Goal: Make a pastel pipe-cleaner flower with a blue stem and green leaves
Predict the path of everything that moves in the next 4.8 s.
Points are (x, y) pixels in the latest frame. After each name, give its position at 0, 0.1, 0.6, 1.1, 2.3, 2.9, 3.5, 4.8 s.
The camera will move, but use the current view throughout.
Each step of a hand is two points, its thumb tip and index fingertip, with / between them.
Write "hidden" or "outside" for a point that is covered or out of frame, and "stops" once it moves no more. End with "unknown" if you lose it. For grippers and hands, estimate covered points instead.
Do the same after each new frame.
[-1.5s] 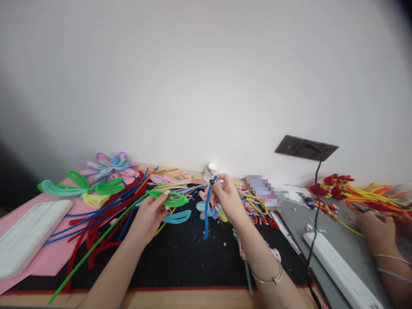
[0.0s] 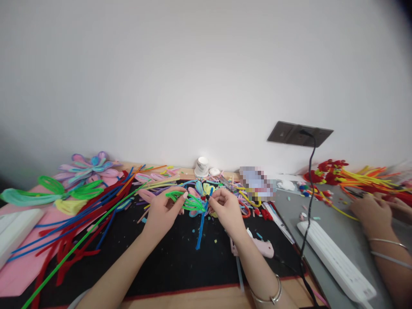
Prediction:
green pipe-cleaner leaf: (189, 202) (189, 202) (182, 205) stops
left hand: (187, 196)/(186, 193) (188, 196)/(187, 193) (195, 204)/(196, 202) (196, 206)/(196, 212) (197, 206)/(196, 208) (198, 206)/(198, 211) (199, 206)/(199, 215) (198, 208)/(197, 210)
right hand: (210, 199)/(213, 200) (210, 199)/(213, 200) (207, 200)/(211, 201) (206, 200)/(209, 203) (206, 201)/(207, 203) (204, 202)/(207, 204) stops

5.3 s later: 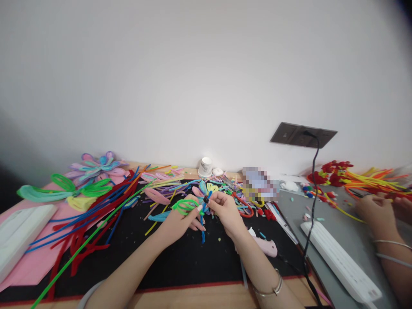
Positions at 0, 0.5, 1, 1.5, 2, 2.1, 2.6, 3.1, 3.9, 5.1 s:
green pipe-cleaner leaf: (185, 205) (186, 207) (188, 207) (188, 207) (188, 207) (188, 207) (189, 207) (188, 207) (185, 204) (174, 199)
left hand: (203, 207)/(201, 209) (204, 207)/(201, 207) (203, 207)/(200, 210) (201, 208)/(199, 210) (200, 208)/(198, 211) (200, 208)/(198, 212) (200, 208)/(199, 211) (201, 208)/(199, 211) (202, 207)/(200, 209) (192, 200)/(190, 206)

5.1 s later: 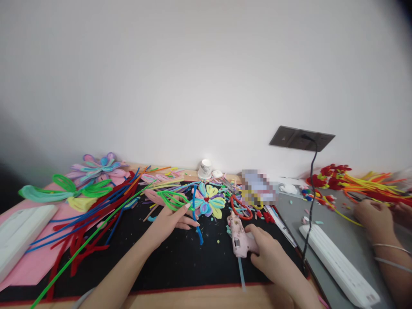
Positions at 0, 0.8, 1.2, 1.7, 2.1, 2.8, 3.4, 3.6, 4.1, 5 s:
green pipe-cleaner leaf: (174, 201) (182, 205) (183, 205) (182, 204) (182, 204) (182, 203) (183, 203) (183, 203) (184, 203) (172, 208)
blue pipe-cleaner stem: (194, 215) (197, 214) (196, 214) (196, 213) (197, 213) (196, 212) (197, 212) (197, 212) (197, 212) (180, 238)
pink hot glue gun: hidden (226, 226) (225, 226) (224, 226) (224, 225) (225, 226) (226, 225) (226, 225) (227, 223) (235, 193)
left hand: (191, 202)/(190, 208) (195, 208)/(194, 215) (195, 208)/(194, 215) (196, 207)/(195, 213) (196, 207)/(196, 212) (196, 207)/(195, 212) (196, 206)/(195, 212) (196, 207)/(194, 214) (196, 207)/(195, 212) (185, 216)/(180, 220)

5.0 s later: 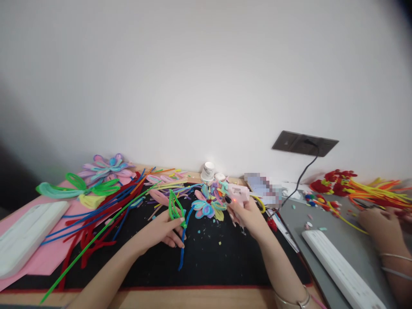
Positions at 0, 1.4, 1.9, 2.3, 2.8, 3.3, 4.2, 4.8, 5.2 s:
light blue pipe-cleaner petal: (160, 216) (160, 216) (182, 213) (184, 193) (178, 184) (176, 195) (183, 199) stops
pink hot glue gun: (237, 195) (235, 197) (235, 197) (236, 198) (234, 199) (223, 206) stops
left hand: (188, 216)/(183, 220) (173, 207)/(171, 210) (182, 207)/(185, 212) (182, 188)/(188, 188) (172, 177)/(170, 174) (180, 185)/(173, 183) (187, 190)/(183, 191) stops
right hand: (228, 201)/(232, 208) (227, 200)/(230, 209) (227, 200)/(231, 212) (227, 200)/(231, 212) (226, 203)/(229, 210) (217, 214)/(221, 216) (218, 216)/(215, 221) stops

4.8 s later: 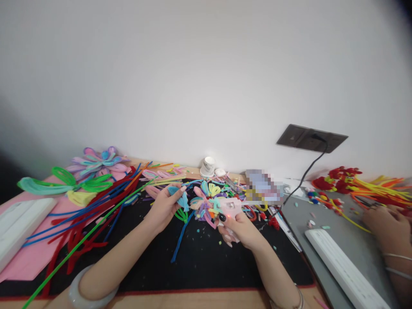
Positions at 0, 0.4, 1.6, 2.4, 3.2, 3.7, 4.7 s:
pink hot glue gun: (225, 209) (225, 208) (224, 209) (224, 209) (224, 208) (238, 204) (247, 223)
right hand: (220, 215)/(217, 224) (219, 216)/(217, 224) (218, 218)/(216, 225) (218, 218)/(217, 226) (218, 217)/(217, 225) (228, 209)/(229, 216) (259, 235)/(252, 221)

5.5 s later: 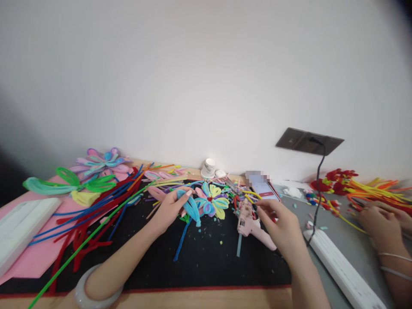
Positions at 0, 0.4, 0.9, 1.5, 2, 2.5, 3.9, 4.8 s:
green pipe-cleaner leaf: (185, 218) (185, 218) (185, 218) (185, 218) (185, 205) (188, 195) (188, 193) (186, 198)
blue pipe-cleaner stem: (184, 233) (184, 233) (184, 233) (186, 232) (187, 227) (196, 206) (197, 213) (195, 213)
light blue pipe-cleaner petal: (191, 207) (194, 214) (223, 193) (229, 192) (229, 192) (230, 195) stops
left hand: (193, 193)/(195, 193) (197, 199)/(202, 194) (185, 198)/(185, 191) (184, 228)/(174, 234) (186, 227)/(184, 232) (200, 209)/(194, 213) (201, 211)/(193, 205) (198, 213)/(194, 205)
right hand: (255, 208)/(253, 207) (196, 212)/(202, 216) (223, 193)/(225, 197) (227, 192)/(229, 197) (227, 193)/(229, 198) (224, 196)/(226, 200) (222, 195)/(223, 200) (222, 196)/(222, 201)

